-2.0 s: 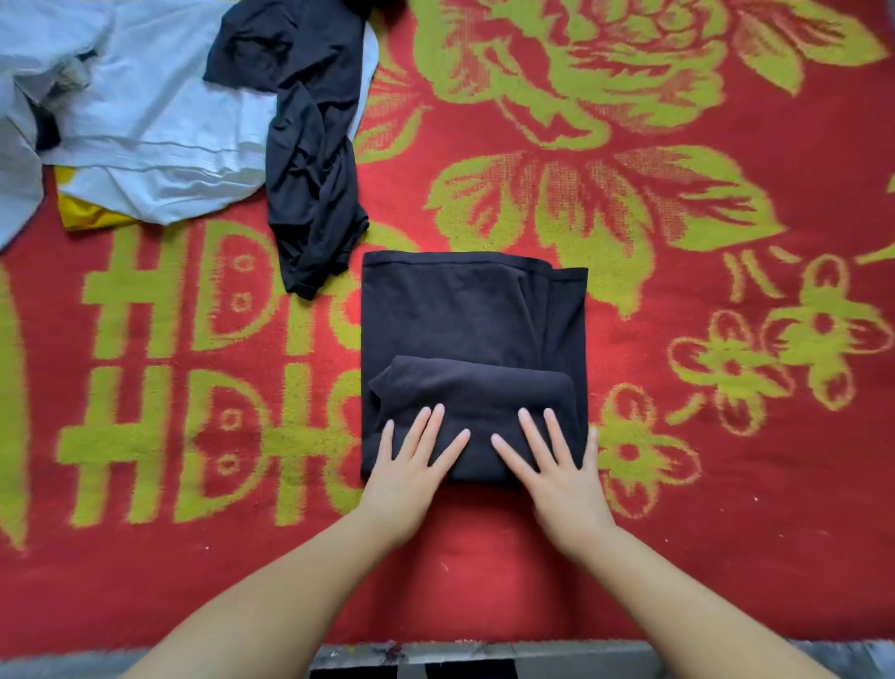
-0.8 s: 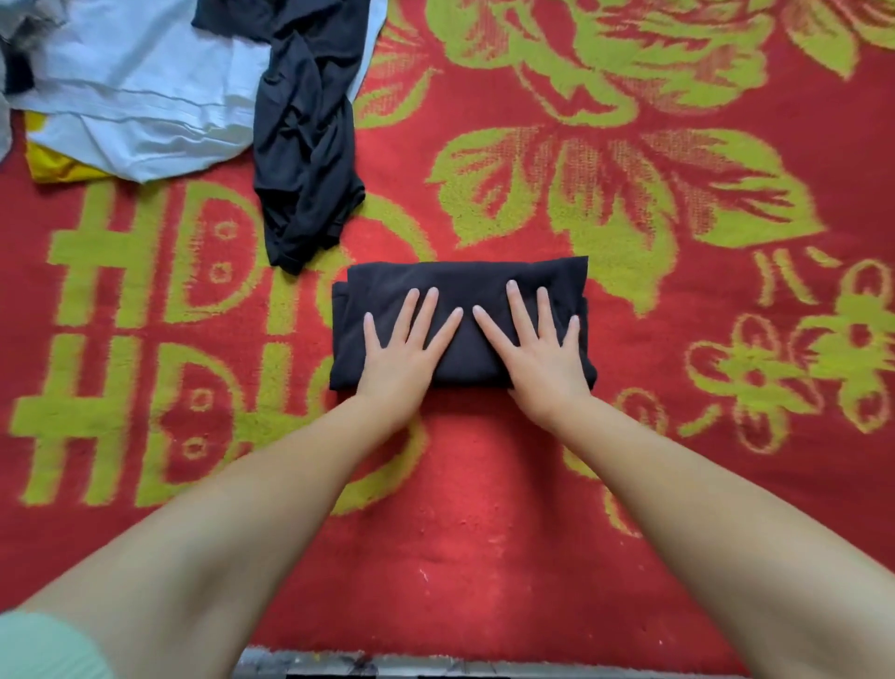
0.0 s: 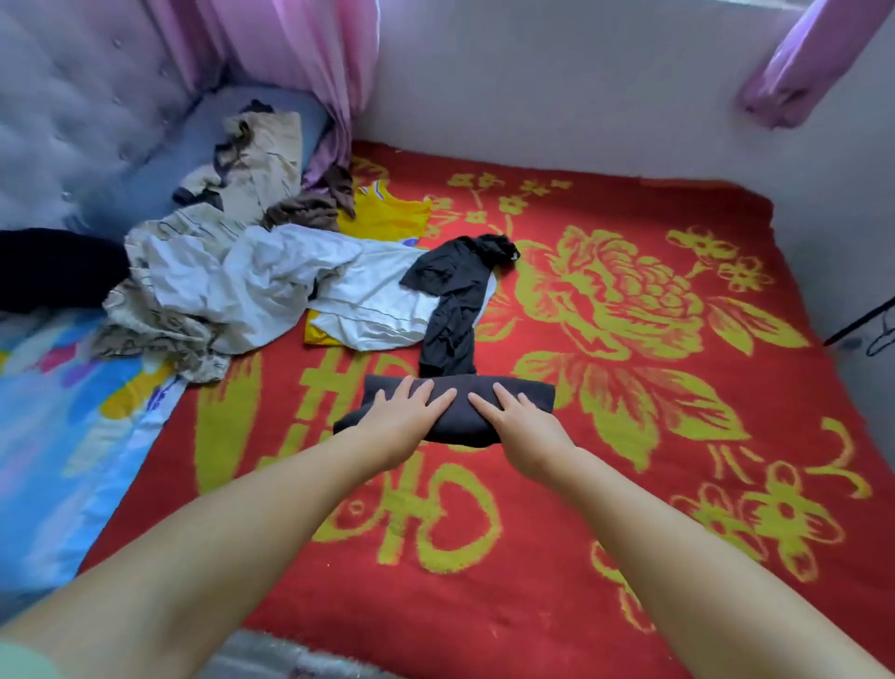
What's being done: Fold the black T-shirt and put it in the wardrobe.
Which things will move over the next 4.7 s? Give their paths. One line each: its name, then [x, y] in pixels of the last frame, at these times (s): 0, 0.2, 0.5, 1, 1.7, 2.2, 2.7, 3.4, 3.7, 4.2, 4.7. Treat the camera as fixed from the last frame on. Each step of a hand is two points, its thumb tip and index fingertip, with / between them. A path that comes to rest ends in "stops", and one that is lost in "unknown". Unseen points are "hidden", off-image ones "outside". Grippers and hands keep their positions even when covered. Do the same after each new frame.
black T-shirt: [456, 407] [357, 441] [189, 659] outside hidden hidden outside outside outside outside outside
left hand: [398, 424]/[452, 380] [298, 466]/[353, 401] outside/[174, 590] outside unknown
right hand: [515, 429]/[470, 385] [432, 442]/[372, 404] [310, 560]/[202, 575] outside unknown

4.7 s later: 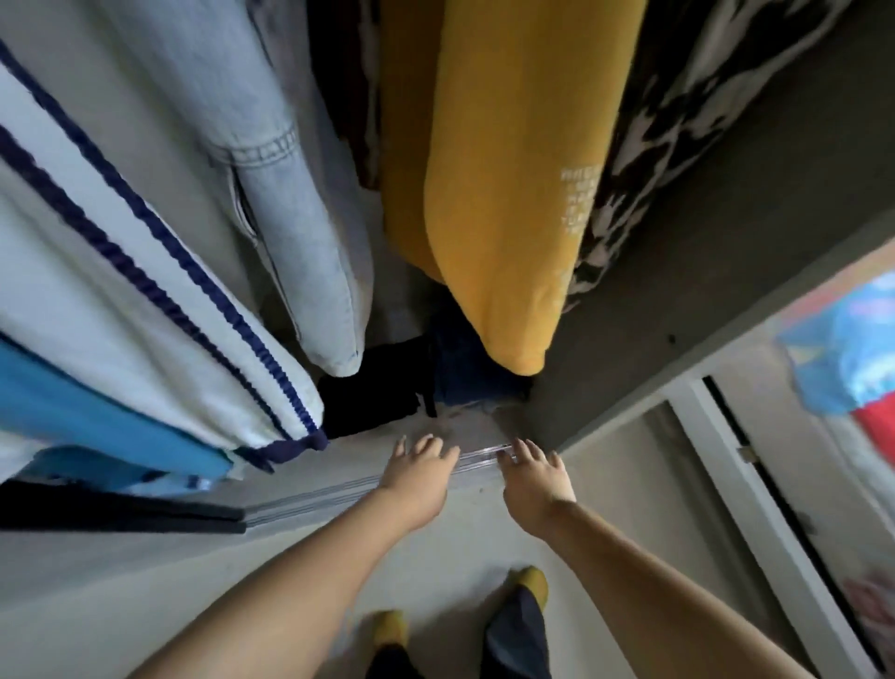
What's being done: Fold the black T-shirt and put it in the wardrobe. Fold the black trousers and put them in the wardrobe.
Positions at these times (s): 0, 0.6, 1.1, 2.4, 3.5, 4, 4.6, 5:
left hand: [429, 473]/[450, 439] [702, 541]/[675, 521] outside outside outside outside outside outside
right hand: [515, 479]/[501, 445] [812, 647]/[781, 632] outside outside outside outside outside outside

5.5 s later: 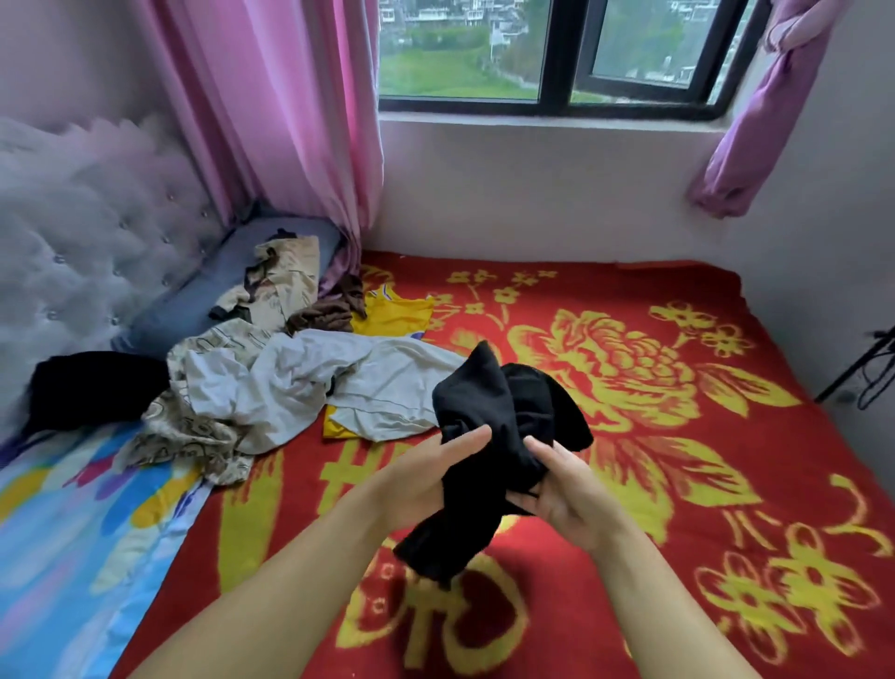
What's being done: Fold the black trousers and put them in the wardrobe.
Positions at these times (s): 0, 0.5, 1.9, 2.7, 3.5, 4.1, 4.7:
black long-sleeved garment with a white label: [492, 445] [496, 473] [485, 445] [509, 422] [466, 386] [419, 415] [421, 393]
left hand: [494, 433]/[518, 440] [507, 430]/[506, 433] [463, 245]/[463, 255] [354, 265]/[359, 287] [488, 202]/[481, 160] [434, 225]/[443, 230] [340, 190]/[351, 185]
right hand: [518, 439]/[502, 429] [511, 355]/[494, 346] [569, 350]/[556, 357] [652, 308]/[639, 316] [495, 241]/[460, 215] [503, 418]/[491, 418] [528, 406]/[515, 405]

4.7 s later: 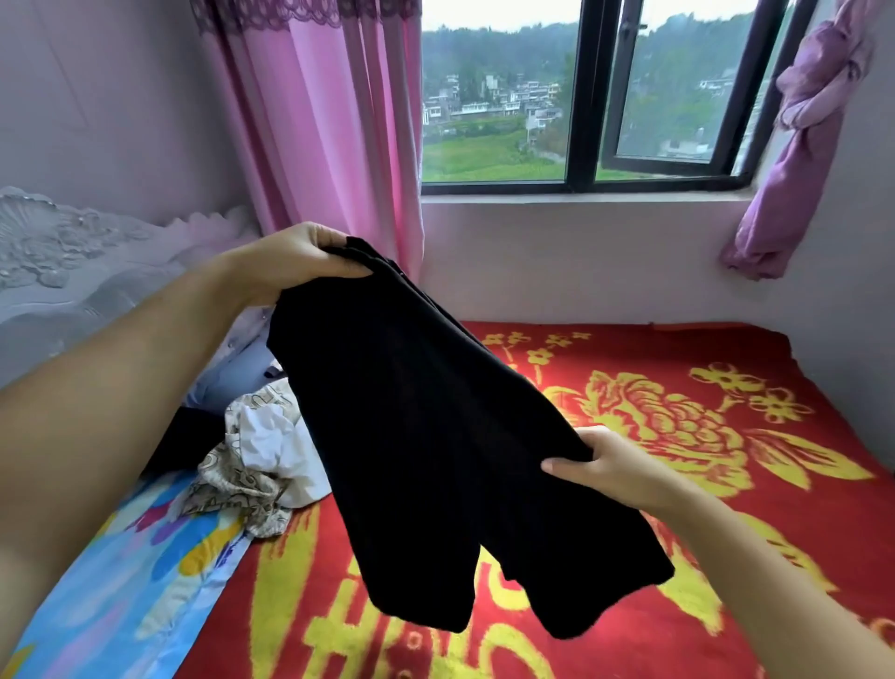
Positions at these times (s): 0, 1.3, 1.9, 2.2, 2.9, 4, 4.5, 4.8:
black long-sleeved garment with a white label: [445, 448] [597, 477] [542, 645] [530, 623] [523, 608] [524, 598] [528, 592] [526, 600]
left hand: [379, 281]/[389, 274] [514, 452]/[523, 446] outside outside [508, 607]/[499, 596] [468, 621]/[482, 629] [478, 674]/[507, 620] [471, 659]/[505, 646]
right hand: [543, 464]/[532, 462] [765, 488]/[719, 475] [648, 616]/[619, 602] outside/[543, 630] [567, 659]/[567, 630] [563, 650]/[541, 641] outside/[536, 625] [562, 667]/[528, 643]

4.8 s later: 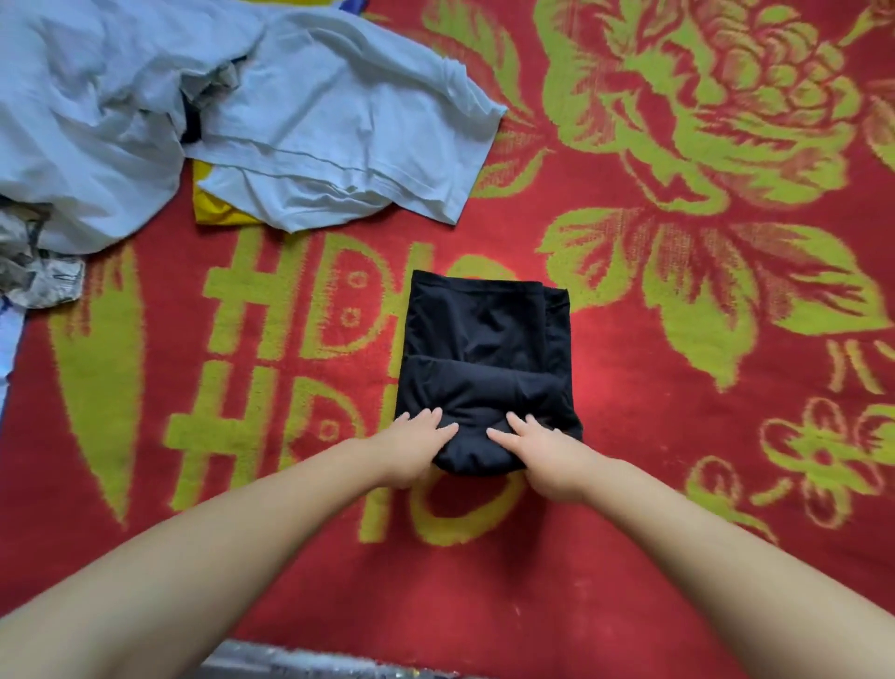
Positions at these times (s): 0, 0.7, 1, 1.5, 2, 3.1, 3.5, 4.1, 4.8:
black long-sleeved garment with a white label: [487, 371] [495, 311] [495, 303] [510, 304] [234, 622] hidden hidden outside outside
left hand: [407, 451]/[453, 421] [454, 390]/[477, 319] [433, 349]/[479, 299] [420, 344]/[472, 274] outside/[188, 543] unknown
right hand: [532, 456]/[486, 421] [520, 395]/[503, 324] [523, 355]/[493, 297] [562, 345]/[506, 275] [384, 555]/[222, 531] unknown

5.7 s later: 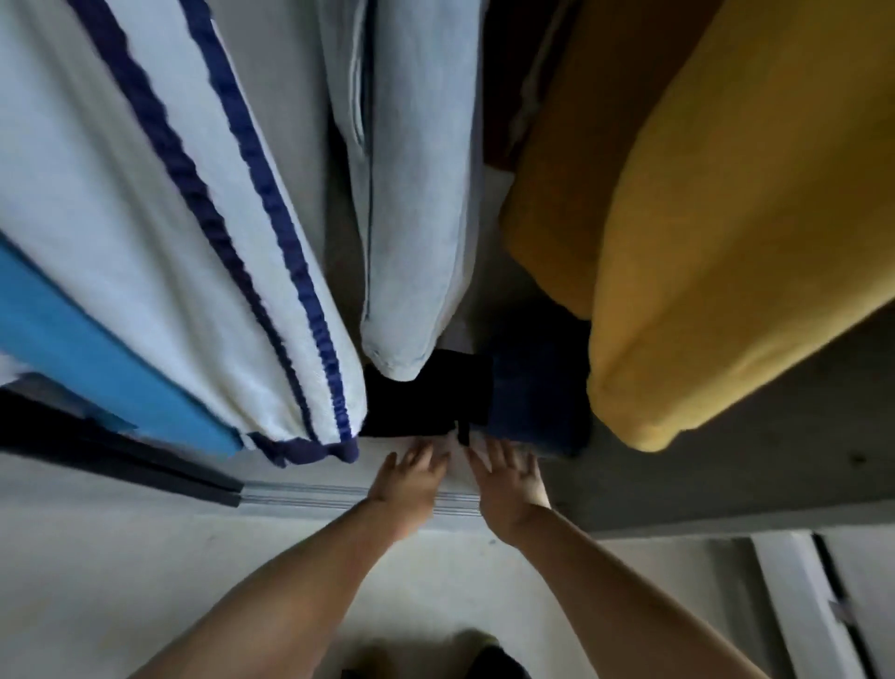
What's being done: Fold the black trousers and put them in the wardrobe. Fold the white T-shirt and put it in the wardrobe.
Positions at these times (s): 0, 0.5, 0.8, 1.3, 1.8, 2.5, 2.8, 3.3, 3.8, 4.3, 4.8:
left hand: [425, 484]/[445, 442] [507, 512]/[516, 483] outside/[820, 670] outside outside outside outside outside outside outside unknown
right hand: [495, 485]/[472, 434] [612, 570]/[592, 501] outside unknown

